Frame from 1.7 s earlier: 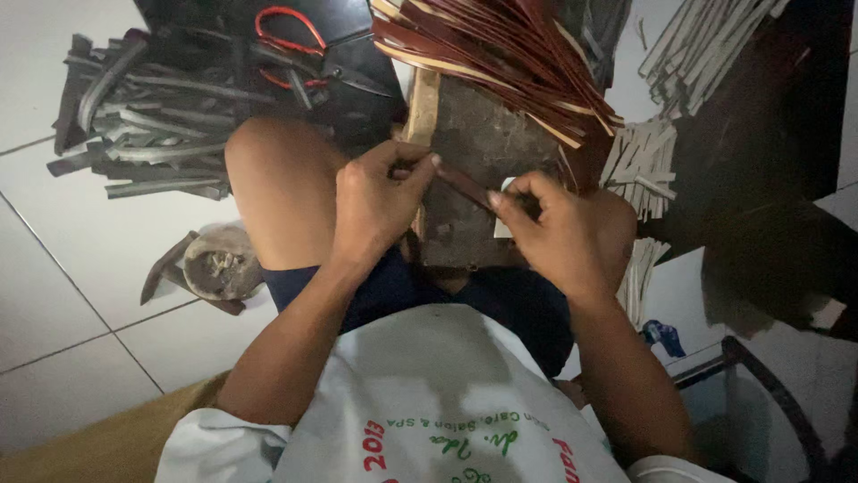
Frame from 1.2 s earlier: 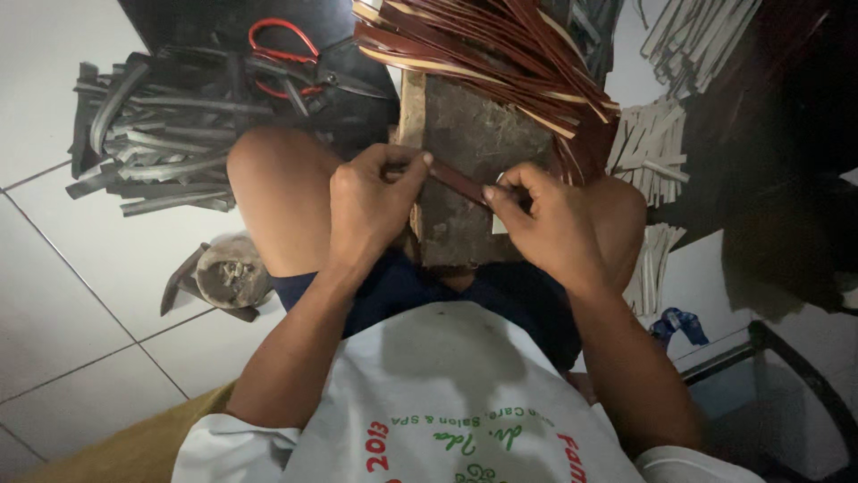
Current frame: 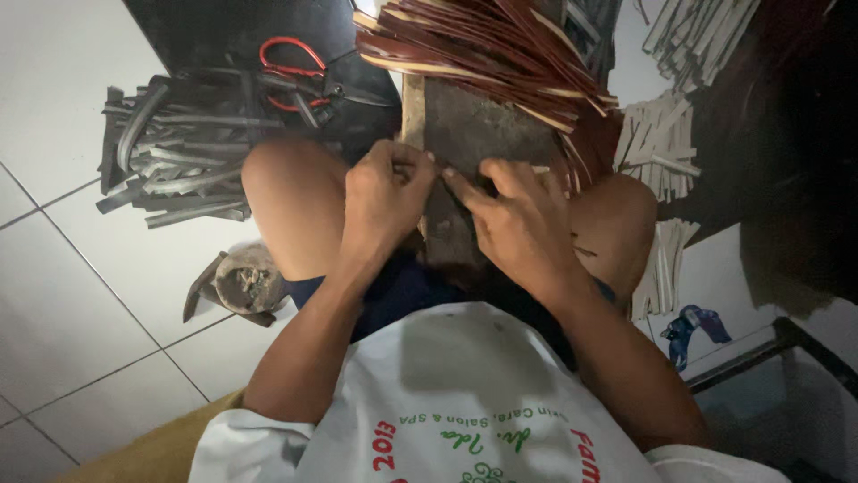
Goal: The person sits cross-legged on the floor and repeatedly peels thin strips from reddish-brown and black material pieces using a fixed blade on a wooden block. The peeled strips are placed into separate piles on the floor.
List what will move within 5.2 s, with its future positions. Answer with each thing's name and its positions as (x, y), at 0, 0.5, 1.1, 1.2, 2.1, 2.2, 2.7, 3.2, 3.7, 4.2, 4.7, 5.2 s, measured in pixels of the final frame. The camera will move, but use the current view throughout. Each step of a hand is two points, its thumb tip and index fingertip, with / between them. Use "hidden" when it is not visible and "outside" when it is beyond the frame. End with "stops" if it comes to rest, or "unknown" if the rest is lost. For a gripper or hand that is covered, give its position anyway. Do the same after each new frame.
reddish-brown strip: (472, 185) (501, 209) (500, 211) (502, 213) (497, 211) (498, 212) (476, 200) (462, 190) (458, 188) (442, 183) stops
left hand: (427, 155)/(415, 160) (442, 215)/(446, 185) (446, 220)/(465, 194) (448, 221)/(465, 194) (446, 224)/(472, 195) (444, 227)/(469, 195) (458, 228)/(464, 195) (446, 230)/(461, 191) (460, 233)/(478, 195) (466, 238)/(483, 198) (478, 240)/(496, 200) (493, 244)/(513, 206)
right hand: (482, 206)/(449, 174) (535, 238)/(546, 215) (545, 257)/(534, 225) (530, 254)/(532, 222) (543, 235)/(541, 226) (542, 233)/(541, 225) (526, 226)/(529, 217) (529, 211)/(532, 200) (535, 217)/(538, 206) (525, 209)/(529, 201) (543, 211)/(545, 202) (542, 213)/(544, 203)

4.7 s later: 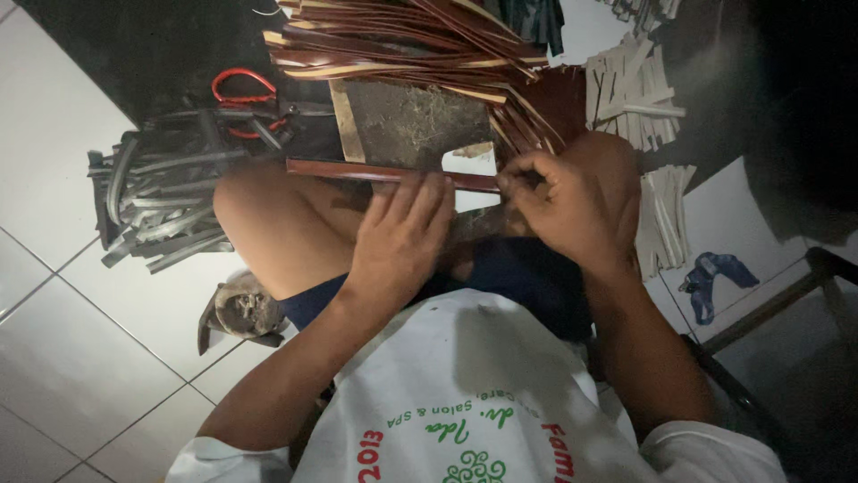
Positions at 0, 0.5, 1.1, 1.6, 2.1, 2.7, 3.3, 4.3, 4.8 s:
reddish-brown strip: (395, 174) (395, 175) (392, 177) (407, 173) (426, 203) (457, 233) outside hidden hidden
black strip: hidden hidden hidden hidden hidden hidden hidden outside (409, 159)
left hand: (438, 222)/(447, 178) (455, 223)/(466, 181) (464, 225)/(480, 181) (483, 252)/(481, 220) (423, 205)/(431, 213) (361, 144)/(380, 134) (397, 199)/(402, 189) (365, 170)/(370, 158) (336, 144)/(327, 135)
right hand: (501, 180)/(501, 170) (501, 183)/(504, 172) (503, 185)/(504, 185) (508, 188)/(506, 191) (516, 261)/(507, 271) (535, 309)/(532, 302) (767, 34)/(744, 43) outside (477, 185)/(449, 166)

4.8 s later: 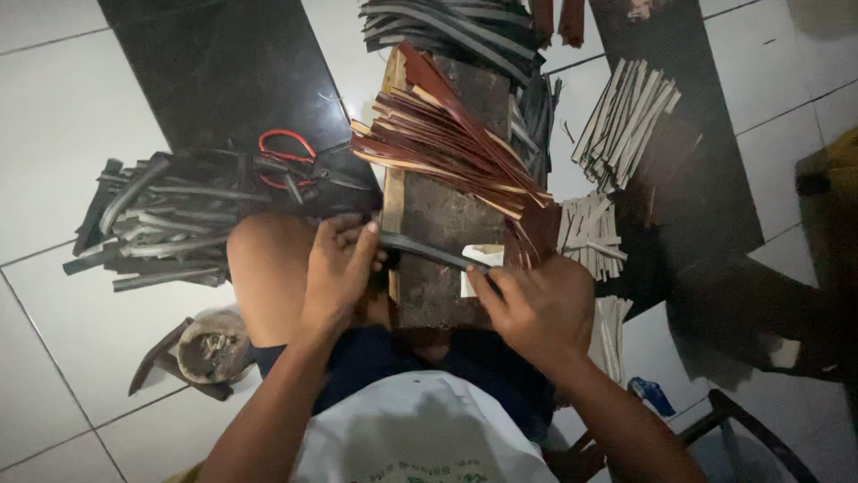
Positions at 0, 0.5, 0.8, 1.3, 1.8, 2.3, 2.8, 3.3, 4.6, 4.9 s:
black strip: (432, 254) (451, 256) (451, 258) hidden hidden hidden hidden hidden hidden hidden
reddish-brown strip: hidden (444, 88) (469, 109) (442, 251) (433, 246) (433, 248) (440, 255) stops
left hand: (371, 226)/(360, 216) (412, 240)/(396, 222) (411, 244)/(402, 223) (398, 241)/(401, 227) (392, 240)/(396, 225) (402, 235)/(397, 224) (396, 242)/(407, 227) (396, 274)/(418, 241) (404, 272)/(419, 239) (408, 277)/(418, 247)
right hand: (485, 287)/(469, 268) (456, 107)/(461, 87) (489, 127)/(493, 114) (456, 253)/(456, 249) (451, 250)/(450, 248) (450, 254)/(449, 251) (454, 258)/(461, 260) (452, 258)/(465, 260) (458, 255)/(467, 248) (456, 257)/(470, 257)

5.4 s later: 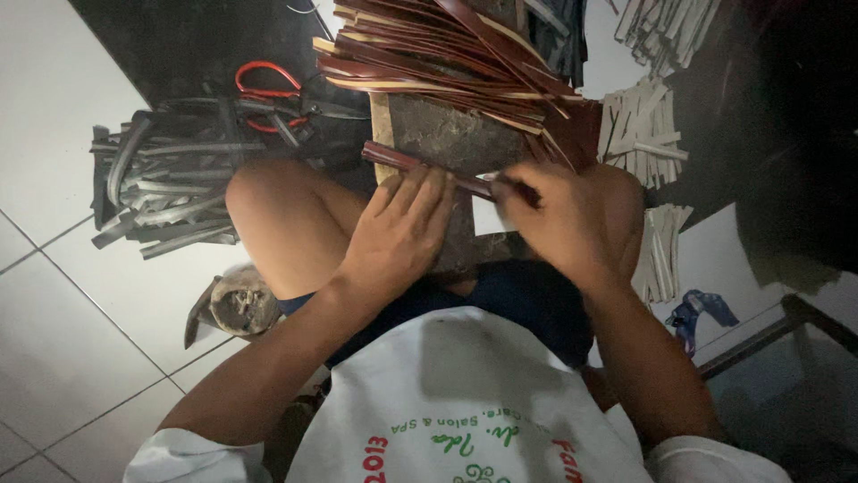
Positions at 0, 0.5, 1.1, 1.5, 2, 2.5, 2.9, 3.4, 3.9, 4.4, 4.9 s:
reddish-brown strip: (464, 182) (467, 184) (445, 186) (434, 187) (431, 187) (424, 193) (421, 193) (420, 190) (442, 212) (461, 249) (512, 219)
left hand: (437, 216)/(447, 172) (444, 219)/(458, 178) (454, 232)/(465, 189) (458, 235)/(473, 194) (468, 239)/(479, 194) (475, 245)/(491, 203) (488, 245)/(508, 205) (495, 243)/(511, 202) (493, 251)/(496, 250) (410, 199)/(419, 214) (469, 176)/(480, 170)
right hand: (496, 191)/(504, 176) (511, 199)/(511, 188) (520, 208)/(515, 196) (517, 208)/(517, 200) (526, 208)/(526, 196) (522, 212)/(522, 199) (533, 208)/(531, 197) (517, 203)/(522, 203) (515, 263)/(509, 268) (538, 326)/(529, 330) (569, 317)/(563, 311)

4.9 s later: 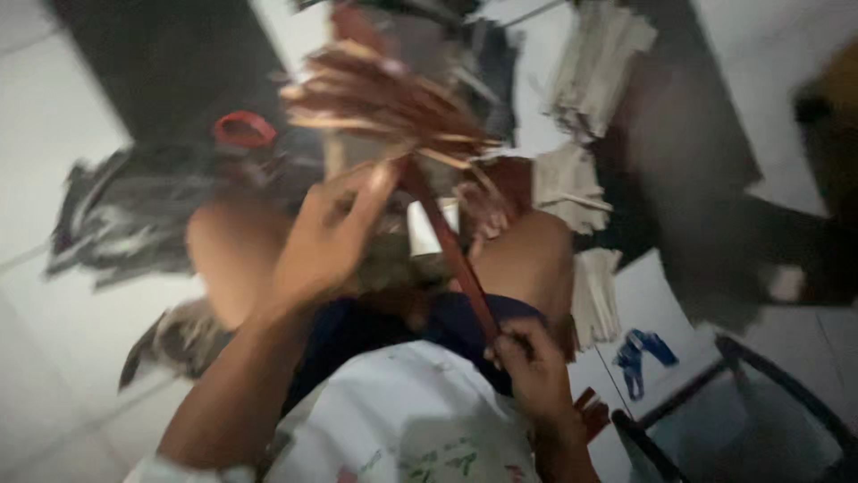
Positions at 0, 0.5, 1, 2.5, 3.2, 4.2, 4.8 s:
reddish-brown strip: (449, 247) (679, 81) hidden hidden hidden hidden hidden
reddish-brown strip: hidden hidden hidden (388, 48) (387, 199) (390, 208) (395, 211)
left hand: (384, 176)/(402, 181) (385, 242)/(392, 225) (354, 235)/(359, 223) (366, 194)/(340, 182) (355, 201)/(342, 186) (349, 192)/(349, 180) (358, 233)/(364, 197)
right hand: (502, 336)/(497, 332) (653, 159)/(651, 156) (428, 22)/outside (400, 54)/(401, 41) (405, 206)/(408, 205) (407, 213)/(416, 212) (409, 220)/(419, 214)

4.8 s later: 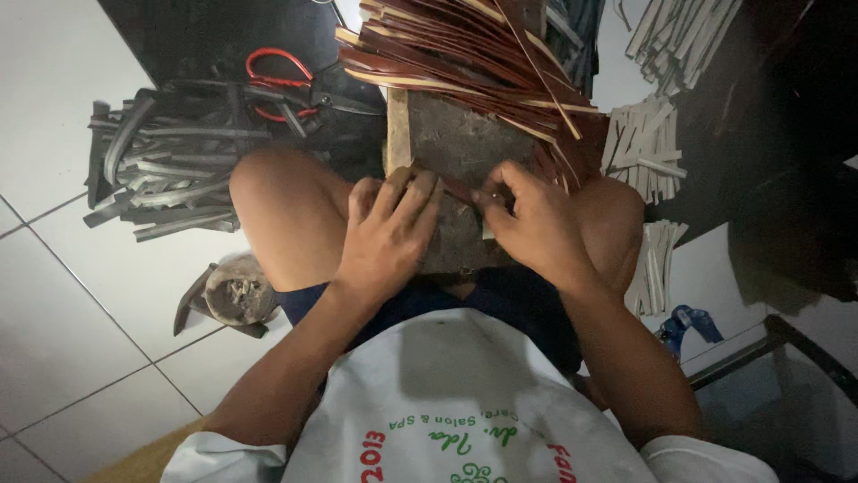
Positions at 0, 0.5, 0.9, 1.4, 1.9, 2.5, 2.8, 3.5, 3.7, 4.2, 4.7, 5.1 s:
reddish-brown strip: (466, 193) (448, 175) (473, 192) (471, 192) (464, 191) (449, 183) (445, 185) (434, 180) (432, 181) (438, 184) (443, 189) (445, 225)
left hand: (426, 219)/(436, 179) (416, 205)/(428, 162) (419, 211)/(427, 165) (435, 221)/(453, 177) (450, 230)/(467, 187) (461, 234)/(479, 203) (464, 234)/(482, 201) (474, 251)/(492, 214) (481, 255)/(502, 219) (489, 255)/(514, 225) (493, 257)/(505, 231) (495, 271)/(495, 270)
right hand: (479, 201)/(491, 193) (456, 176)/(470, 162) (502, 206)/(510, 196) (504, 211)/(514, 196) (516, 219)/(518, 210) (506, 217)/(510, 208) (521, 227)/(527, 219) (525, 230)/(525, 220) (525, 230)/(526, 220) (556, 219)/(548, 217) (524, 231)/(533, 226) (513, 288)/(513, 273)

